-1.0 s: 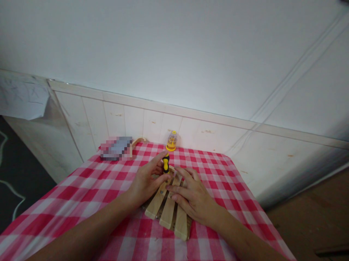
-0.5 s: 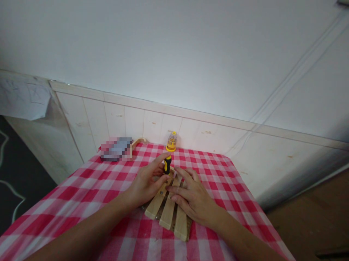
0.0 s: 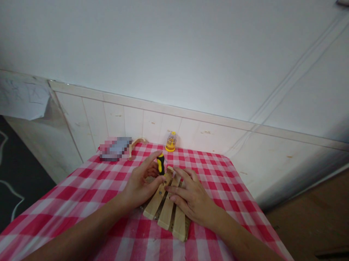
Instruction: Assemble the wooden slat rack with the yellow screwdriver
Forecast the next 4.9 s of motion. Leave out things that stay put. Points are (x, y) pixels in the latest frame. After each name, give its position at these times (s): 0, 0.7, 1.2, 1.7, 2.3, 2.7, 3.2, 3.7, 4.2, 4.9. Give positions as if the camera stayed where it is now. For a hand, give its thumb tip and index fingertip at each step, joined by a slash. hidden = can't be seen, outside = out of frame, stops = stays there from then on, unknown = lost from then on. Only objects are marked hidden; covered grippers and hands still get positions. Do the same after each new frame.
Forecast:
yellow and black screwdriver: (161, 165) (161, 173) (162, 174) (165, 174) (163, 163) (165, 165) (166, 165) (166, 166) (166, 166) (162, 172)
left hand: (163, 175)/(161, 152) (163, 182)/(164, 159) (164, 183)/(166, 161) (163, 183)/(170, 162) (165, 173)/(162, 150) (166, 175)/(166, 152) (166, 175)/(166, 151) (167, 175)/(167, 155) (165, 175)/(167, 152) (163, 182)/(165, 158)

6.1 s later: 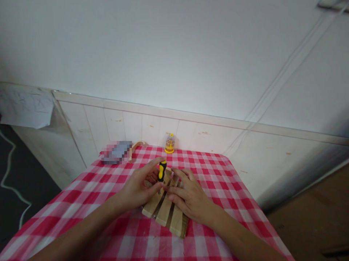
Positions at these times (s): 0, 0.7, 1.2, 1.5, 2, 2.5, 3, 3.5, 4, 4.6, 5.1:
yellow and black screwdriver: (162, 172) (176, 118) (162, 162) (163, 162) (161, 167) (163, 169) (164, 169) (160, 168) (158, 177) (160, 176) (157, 166)
left hand: (161, 181)/(165, 158) (184, 126)/(171, 103) (163, 169)/(158, 149) (165, 168)/(163, 157) (165, 173)/(163, 167) (165, 176)/(164, 170) (164, 174)/(169, 174) (163, 178)/(164, 171) (162, 186)/(162, 176) (162, 183)/(169, 179) (163, 173)/(162, 170)

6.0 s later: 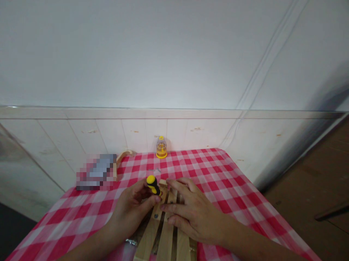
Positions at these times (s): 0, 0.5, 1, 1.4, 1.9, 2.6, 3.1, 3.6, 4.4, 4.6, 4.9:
yellow and black screwdriver: (154, 186) (153, 187) (148, 193) (151, 197) (150, 197) (154, 201) (151, 183) (153, 184) (153, 186) (146, 194) (148, 198)
left hand: (162, 196)/(161, 188) (159, 193)/(162, 189) (153, 206)/(145, 177) (156, 211)/(149, 184) (159, 210)/(147, 187) (149, 212)/(154, 187) (156, 194)/(146, 172) (158, 195)/(150, 174) (153, 195)/(148, 174) (150, 205)/(140, 178) (153, 211)/(145, 184)

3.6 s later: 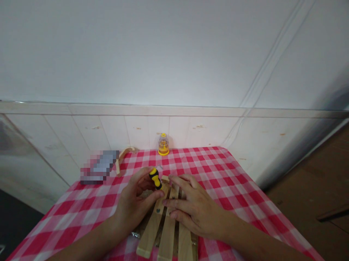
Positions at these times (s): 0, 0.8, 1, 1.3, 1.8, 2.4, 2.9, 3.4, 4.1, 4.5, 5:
yellow and black screwdriver: (156, 180) (156, 181) (149, 188) (151, 192) (151, 190) (157, 197) (157, 195) (154, 176) (157, 180) (158, 184) (150, 189)
left hand: (160, 190)/(152, 170) (156, 191)/(151, 170) (153, 200)/(144, 172) (155, 206)/(148, 179) (156, 205)/(147, 179) (154, 210)/(153, 189) (151, 206)/(155, 182) (158, 188)/(150, 164) (158, 189)/(154, 167) (155, 192)/(156, 172) (152, 202)/(145, 174)

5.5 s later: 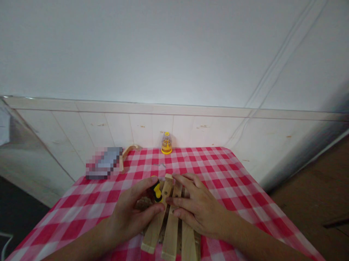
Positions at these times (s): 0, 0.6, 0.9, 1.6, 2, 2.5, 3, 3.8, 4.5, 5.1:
yellow and black screwdriver: (158, 191) (160, 191) (158, 187) (160, 178) (160, 180) (155, 183) (155, 190) (159, 192) (159, 180) (160, 180)
left hand: (157, 202)/(153, 180) (155, 201)/(158, 176) (156, 196)/(153, 171) (163, 187)/(158, 167) (160, 188)/(159, 170) (155, 193)/(150, 169) (155, 200)/(152, 176) (153, 203)/(158, 179) (160, 189)/(157, 169) (160, 188)/(161, 170)

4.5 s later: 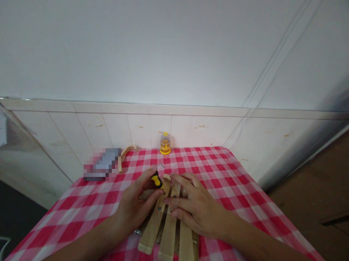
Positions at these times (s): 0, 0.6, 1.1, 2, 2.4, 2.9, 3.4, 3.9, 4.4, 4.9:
yellow and black screwdriver: (157, 181) (158, 180) (155, 183) (152, 189) (154, 190) (155, 191) (157, 191) (152, 176) (157, 177) (158, 179)
left hand: (158, 189)/(155, 170) (159, 188)/(159, 170) (155, 191)/(151, 171) (149, 203)/(146, 176) (155, 200)/(150, 176) (155, 202)/(153, 180) (153, 202)/(155, 179) (155, 185)/(147, 163) (159, 187)/(155, 168) (160, 188)/(157, 167)

